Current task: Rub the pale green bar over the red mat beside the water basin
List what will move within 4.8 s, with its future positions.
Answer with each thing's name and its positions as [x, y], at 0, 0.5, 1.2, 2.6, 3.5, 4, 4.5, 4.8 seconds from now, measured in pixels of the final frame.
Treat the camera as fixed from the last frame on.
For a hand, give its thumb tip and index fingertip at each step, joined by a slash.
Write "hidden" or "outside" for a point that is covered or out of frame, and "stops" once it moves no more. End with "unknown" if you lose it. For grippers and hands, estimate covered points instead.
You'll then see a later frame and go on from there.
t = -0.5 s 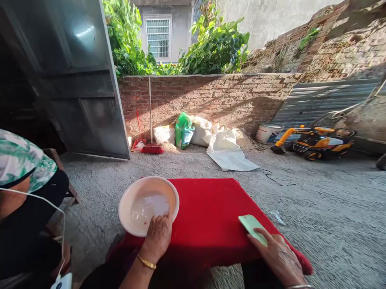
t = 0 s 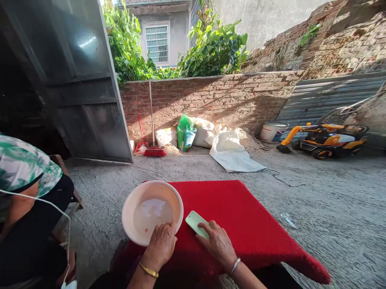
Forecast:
pale green bar: [198, 224] [196, 226] [197, 210] hidden [237, 185] [195, 195] [240, 195] [186, 204]
left hand: [172, 238]/[175, 226] [176, 233]/[176, 221] [177, 234]/[176, 218] [179, 240]/[178, 216] [180, 236]/[181, 213] [178, 236]/[180, 213] [176, 236]/[178, 212] [172, 234]/[174, 211]
right hand: [199, 234]/[198, 228] [196, 234]/[196, 229] [196, 219]/[196, 215] unknown

